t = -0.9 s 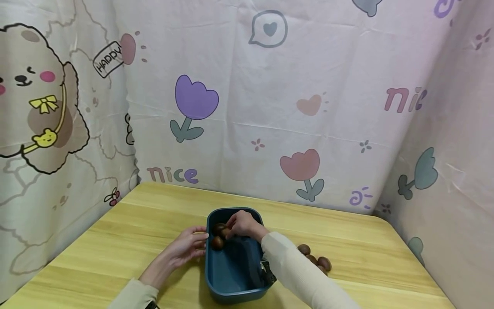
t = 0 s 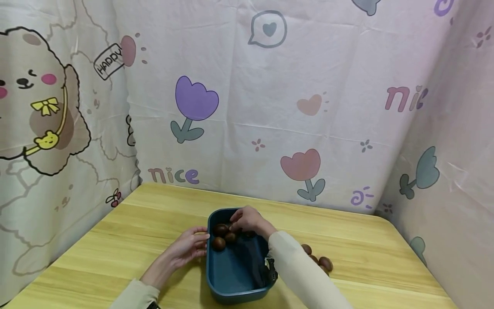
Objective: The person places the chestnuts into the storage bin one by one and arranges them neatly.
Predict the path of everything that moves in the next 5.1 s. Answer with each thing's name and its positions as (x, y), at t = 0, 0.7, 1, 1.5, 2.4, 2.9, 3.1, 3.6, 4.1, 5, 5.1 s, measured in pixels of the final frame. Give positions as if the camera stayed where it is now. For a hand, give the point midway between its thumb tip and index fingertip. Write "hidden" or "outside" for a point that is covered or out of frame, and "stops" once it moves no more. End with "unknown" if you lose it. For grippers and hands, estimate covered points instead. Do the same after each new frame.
brown chestnut: (306, 250) (306, 250) (306, 250) (304, 249) (303, 248) (296, 236) (292, 234) (271, 222) (247, 224) (242, 236) (242, 237)
right hand: (225, 227) (257, 217) (278, 231) (300, 249) (300, 249) (292, 239) (287, 236) (267, 224) (240, 228) (237, 243) (238, 243)

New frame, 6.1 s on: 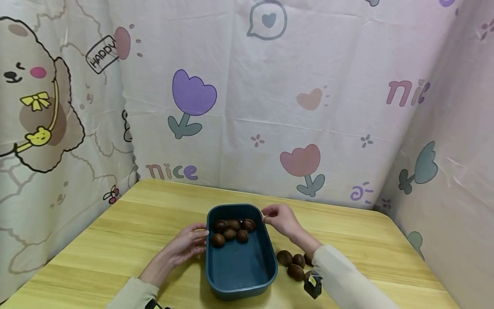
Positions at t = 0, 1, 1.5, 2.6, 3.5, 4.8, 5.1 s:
brown chestnut: (284, 257) (284, 257) (284, 257) (278, 229) (236, 231) (218, 253) (218, 253)
right hand: (258, 219) (278, 256) (277, 260) (273, 230) (230, 232) (212, 255) (213, 256)

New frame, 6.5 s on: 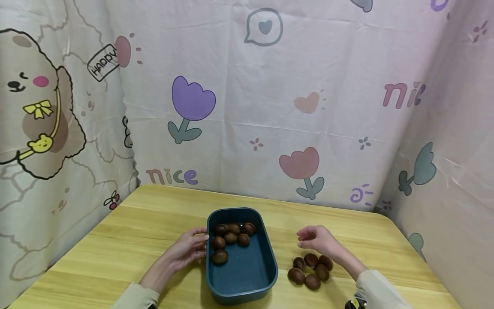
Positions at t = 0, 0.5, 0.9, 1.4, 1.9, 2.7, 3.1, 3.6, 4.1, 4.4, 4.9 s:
brown chestnut: (311, 260) (311, 259) (311, 259) (310, 250) (299, 237) (257, 226) (239, 237) (231, 247) (232, 249) stops
right hand: (294, 243) (307, 261) (305, 264) (305, 254) (292, 241) (249, 229) (232, 242) (223, 251) (226, 256) (232, 250) (255, 233)

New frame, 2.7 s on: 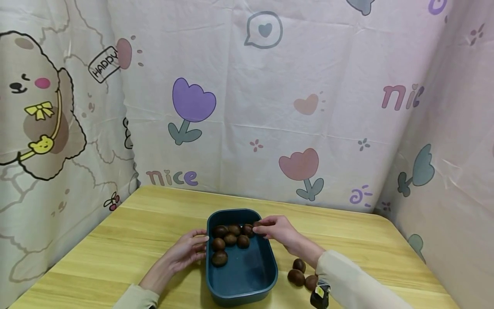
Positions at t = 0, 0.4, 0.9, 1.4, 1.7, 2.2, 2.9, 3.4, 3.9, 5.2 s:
brown chestnut: (257, 227) (239, 238) (231, 248) (232, 250) stops
brown chestnut: (296, 277) (296, 277) (296, 277) (296, 277) (296, 277) (296, 277) (296, 277) (295, 277) (295, 277) (279, 243)
right hand: (250, 230) (232, 243) (223, 252) (226, 257) (232, 251) (255, 234) (291, 269) (290, 284) (290, 284) (273, 247)

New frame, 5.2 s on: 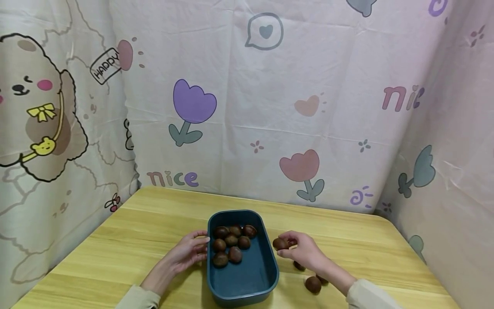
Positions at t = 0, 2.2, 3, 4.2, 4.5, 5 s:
brown chestnut: (280, 245) (248, 252) stops
brown chestnut: (327, 265) (327, 265) hidden (327, 263) (327, 262) (317, 248)
right hand: (274, 249) (240, 253) (282, 234) (322, 265) (321, 267) (309, 252)

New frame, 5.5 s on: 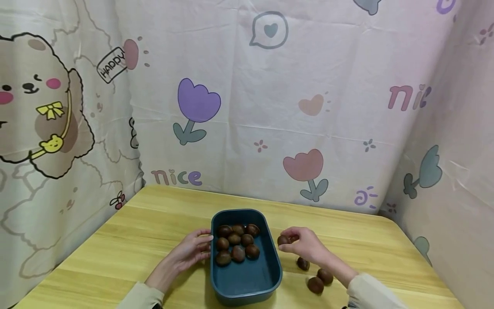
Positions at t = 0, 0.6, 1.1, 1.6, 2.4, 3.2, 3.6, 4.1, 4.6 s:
brown chestnut: (284, 241) (245, 252) (224, 267) (222, 271) stops
right hand: (276, 245) (235, 257) (215, 273) (216, 277) (245, 236) (300, 257) (302, 264) stops

